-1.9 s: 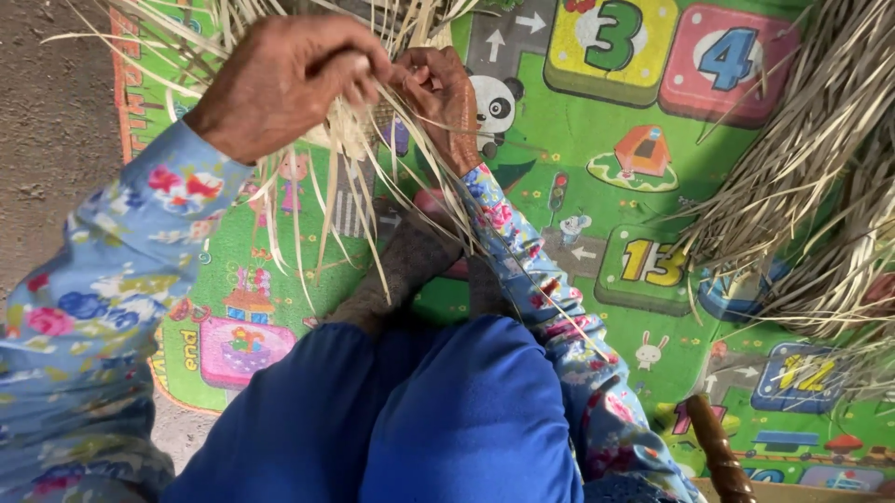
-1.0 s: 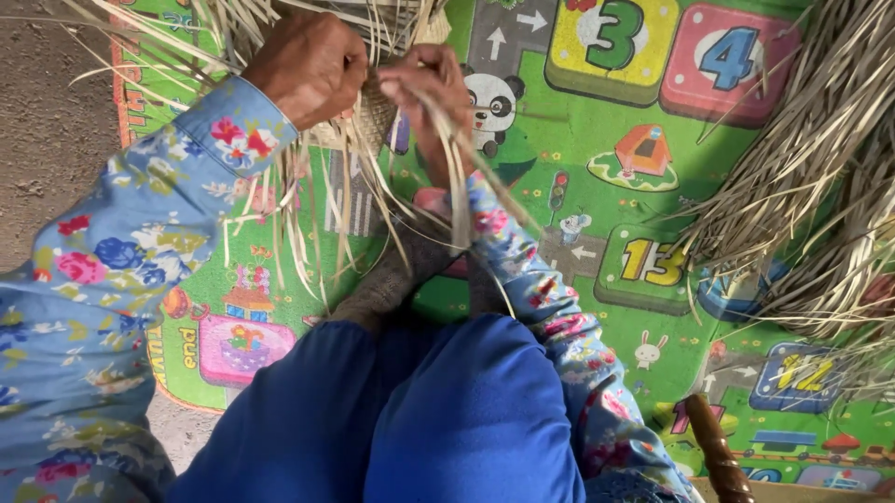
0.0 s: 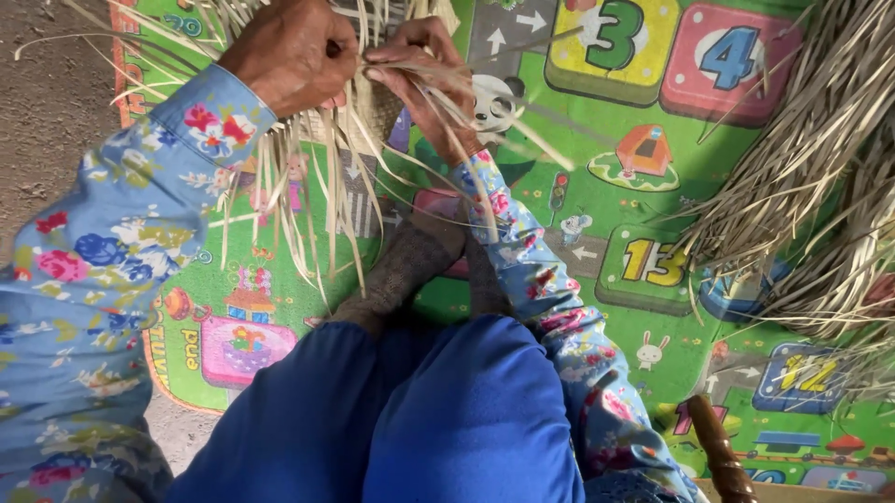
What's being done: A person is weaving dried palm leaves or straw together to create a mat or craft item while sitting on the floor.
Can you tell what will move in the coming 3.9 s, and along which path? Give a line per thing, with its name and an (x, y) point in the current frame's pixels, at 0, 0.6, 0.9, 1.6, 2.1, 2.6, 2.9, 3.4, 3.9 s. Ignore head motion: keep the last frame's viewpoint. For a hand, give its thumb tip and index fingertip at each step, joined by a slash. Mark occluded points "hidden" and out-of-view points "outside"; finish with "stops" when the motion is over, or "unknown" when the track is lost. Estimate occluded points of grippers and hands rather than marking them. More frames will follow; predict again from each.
left hand: (346, 44)/(325, 77) (353, 52)/(346, 48) (357, 69)/(341, 92) (371, 55)/(348, 89) (375, 55)/(346, 78) (385, 61)/(371, 84) (371, 55)/(331, 78) (371, 57)/(343, 80) (376, 60)/(360, 80)
right hand: (370, 70)/(369, 57) (373, 61)/(368, 56) (389, 67)/(379, 56) (387, 49)/(395, 46) (389, 57)/(393, 47) (388, 77)/(394, 61) (440, 210)/(405, 102) (395, 101)/(385, 91) (403, 68)/(402, 60)

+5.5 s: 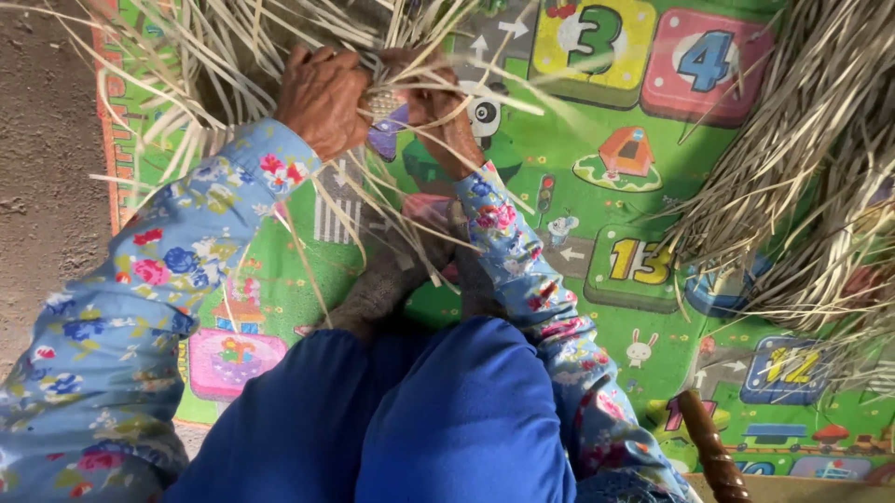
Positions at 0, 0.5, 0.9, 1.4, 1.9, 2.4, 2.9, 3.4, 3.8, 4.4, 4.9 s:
partly woven palm leaf piece: (357, 70) (330, 50) (306, 36) (275, 47) (235, 29) (271, 5) (302, 19) (318, 40) (298, 30) outside (320, 0)
left hand: (359, 123)/(353, 103) (340, 91)/(341, 86) (312, 53)/(322, 51) (307, 63)/(315, 61) (272, 57)/(282, 51) (302, 31)/(291, 95) (304, 53)/outside outside (291, 40)/(316, 64) (335, 16)/(343, 37) (365, 26)/(355, 64)
right hand: (400, 85)/(406, 70) (379, 88)/(372, 92) (341, 71)/(334, 41) (321, 56)/(309, 43) (274, 24)/(269, 21) (399, 113)/(378, 136) (342, 186)/(381, 214) (350, 171)/(382, 209) (369, 181)/(395, 145) (579, 127)/(598, 109) (376, 45)/(354, 26)

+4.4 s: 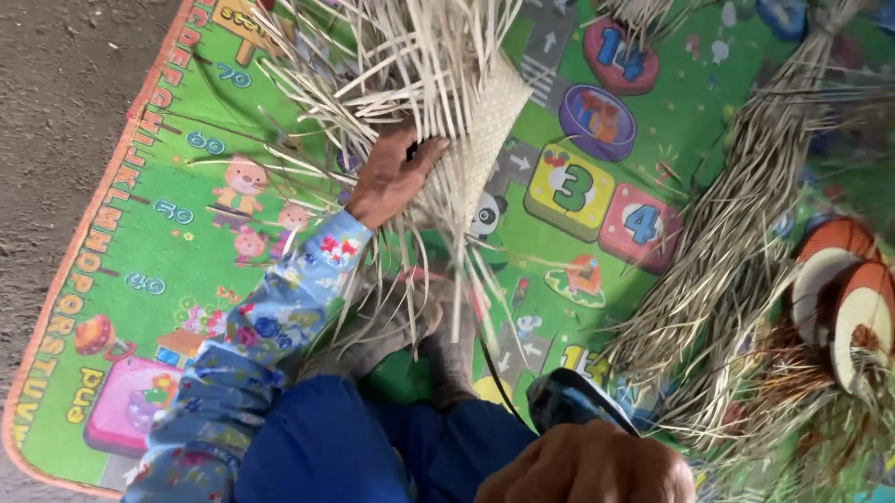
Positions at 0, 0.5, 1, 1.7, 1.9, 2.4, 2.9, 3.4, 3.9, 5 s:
partly woven palm leaf piece: (447, 119) (454, 128) (467, 126) (466, 137) (462, 139) (464, 144) (473, 147) (469, 144) (474, 139) (470, 154)
left hand: (445, 137)/(437, 149) (481, 154)/(450, 172) (491, 175)/(471, 142) (449, 156)/(437, 173) (466, 140)/(410, 159) (448, 180)/(408, 188) (447, 172)/(441, 187) (444, 168)/(449, 173) (458, 190)/(447, 199) (447, 185)/(447, 200)
right hand: (649, 262)/(663, 255) (487, 168)/(475, 152) (497, 170)/(486, 162) (457, 163)/(446, 150) (479, 154)/(475, 148) (479, 161)/(481, 158) (490, 208)/(517, 160) (591, 196)/(591, 175) (462, 186)/(462, 166) (477, 212)/(469, 199)

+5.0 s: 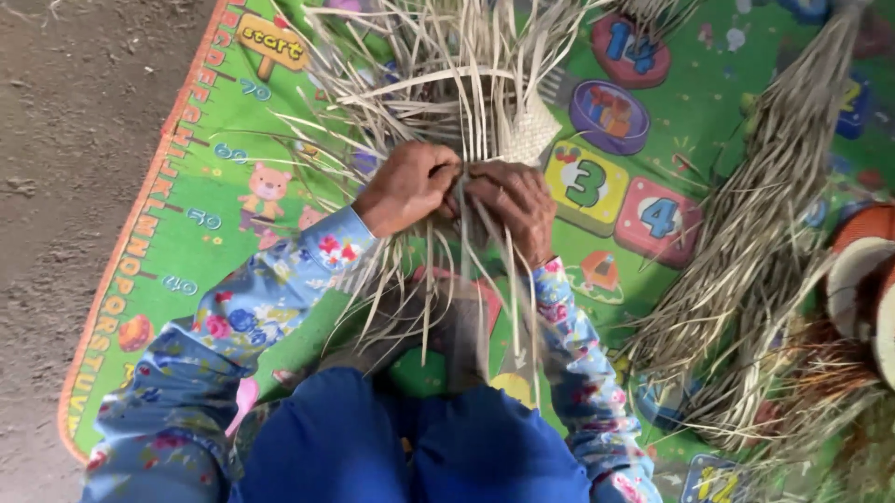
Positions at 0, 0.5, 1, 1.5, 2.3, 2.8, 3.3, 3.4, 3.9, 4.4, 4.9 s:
partly woven palm leaf piece: (475, 137) (490, 144) (494, 146) (495, 149) (488, 146) (495, 152) (497, 153) (495, 155) (496, 153) (495, 152) (489, 157)
left hand: (453, 170)/(455, 185) (466, 173)/(468, 190) (477, 190)/(479, 194) (480, 178)/(467, 184) (483, 190)/(468, 196) (477, 180)/(459, 201) (490, 200)/(489, 205) (488, 194)/(485, 203) (497, 190)/(470, 215) (489, 173)/(468, 200) (491, 199)/(488, 194)
right hand: (483, 195)/(475, 183) (485, 218)/(473, 182) (484, 180)/(494, 160) (500, 209)/(490, 188) (488, 205)/(489, 184) (495, 222)/(481, 207) (504, 189)/(501, 184) (505, 190)/(509, 181) (509, 200)/(504, 188) (500, 219)/(495, 211) (537, 183)/(551, 141)

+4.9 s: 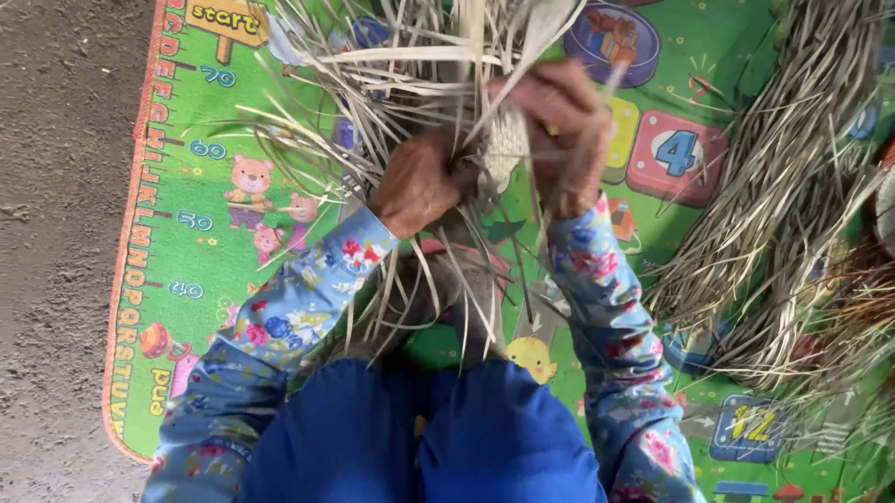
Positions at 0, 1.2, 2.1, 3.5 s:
partly woven palm leaf piece: (461, 119) (464, 119) (446, 93) (454, 95)
left hand: (473, 165)/(470, 158) (477, 142)/(460, 165) (475, 123)/(471, 110) (441, 124)/(460, 134)
right hand: (517, 141)/(525, 91) (548, 209)/(551, 160) (491, 129)/(472, 100) (448, 147)/(434, 143)

